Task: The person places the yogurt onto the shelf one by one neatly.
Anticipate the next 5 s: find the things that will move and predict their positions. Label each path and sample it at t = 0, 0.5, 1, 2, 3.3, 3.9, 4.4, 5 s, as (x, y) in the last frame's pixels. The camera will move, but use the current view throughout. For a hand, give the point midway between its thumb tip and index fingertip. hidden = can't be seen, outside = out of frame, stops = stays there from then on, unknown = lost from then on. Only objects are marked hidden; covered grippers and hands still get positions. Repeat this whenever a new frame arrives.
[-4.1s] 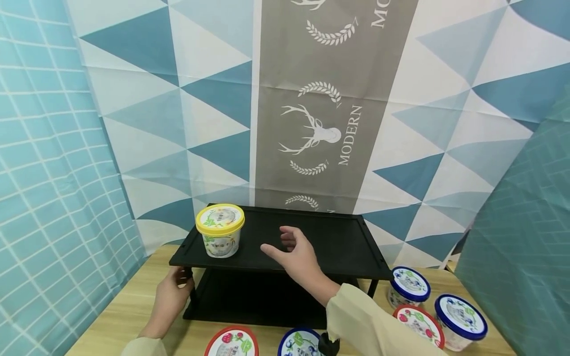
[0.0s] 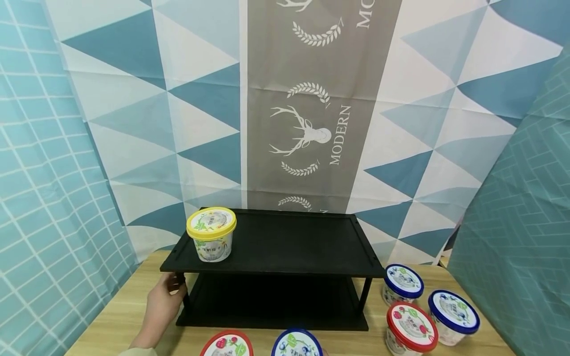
blue-lidded yogurt cup: hidden hidden (325, 331) (333, 281) (324, 245) (314, 240) (307, 237) (302, 234)

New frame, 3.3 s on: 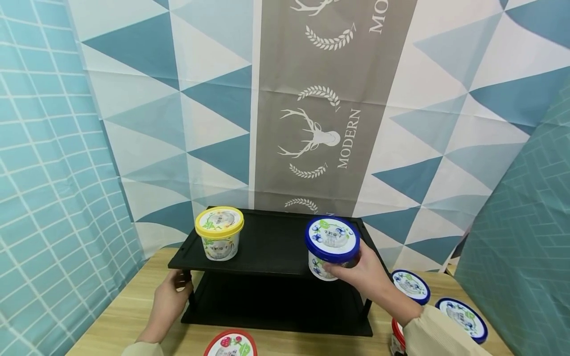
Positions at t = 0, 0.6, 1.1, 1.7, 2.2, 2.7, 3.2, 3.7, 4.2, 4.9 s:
blue-lidded yogurt cup: (331, 247) (322, 243) (315, 239) (310, 236) (304, 235) (299, 234) (294, 234) (290, 235) (286, 234) (281, 236)
right hand: (327, 252) (319, 246) (312, 242) (305, 239) (299, 236) (294, 237) (290, 237) (285, 236) (282, 235) (276, 236)

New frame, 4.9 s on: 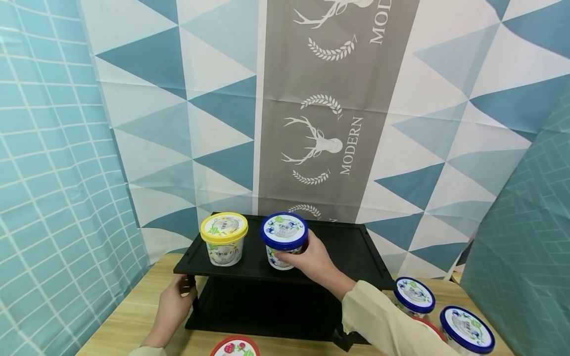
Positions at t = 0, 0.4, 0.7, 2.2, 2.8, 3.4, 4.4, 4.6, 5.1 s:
blue-lidded yogurt cup: (284, 240) (282, 240) (280, 241) (271, 241) stops
right hand: (280, 240) (278, 241) (276, 241) (267, 241) stops

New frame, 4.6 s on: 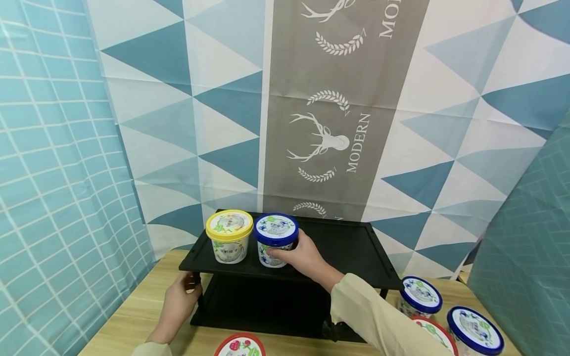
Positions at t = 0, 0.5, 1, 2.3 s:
right hand: (270, 239) (270, 239) (282, 241) (314, 287)

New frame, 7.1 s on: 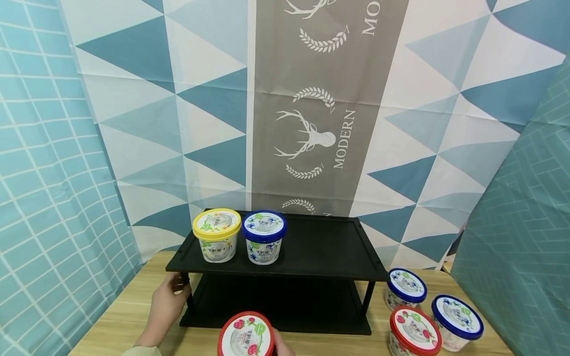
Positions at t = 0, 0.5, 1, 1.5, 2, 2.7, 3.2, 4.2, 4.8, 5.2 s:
red-lidded yogurt cup: (246, 338) (267, 329) (283, 320) (299, 311) (312, 298) (333, 271) (341, 252) (335, 239) (330, 236) (327, 237)
right hand: (250, 350) (268, 333) (281, 322) (298, 311) (312, 297) (330, 271) (339, 254) (335, 242) (330, 239) (328, 237)

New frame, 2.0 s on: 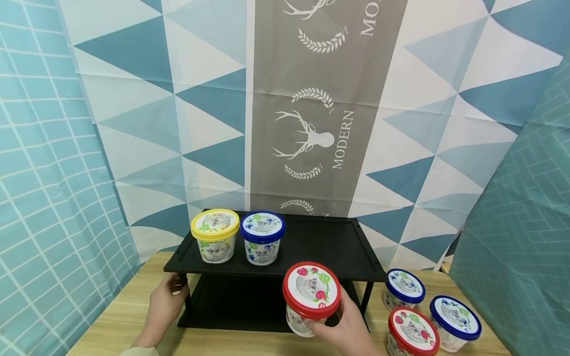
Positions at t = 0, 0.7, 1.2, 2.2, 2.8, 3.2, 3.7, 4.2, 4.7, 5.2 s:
red-lidded yogurt cup: (310, 299) (331, 271) (339, 252) (333, 240) (328, 237) (325, 237) (322, 238) (318, 238) (315, 238) (311, 238)
right hand: (311, 298) (329, 272) (338, 255) (333, 242) (328, 239) (326, 238) (324, 239) (320, 238) (316, 238) (312, 238)

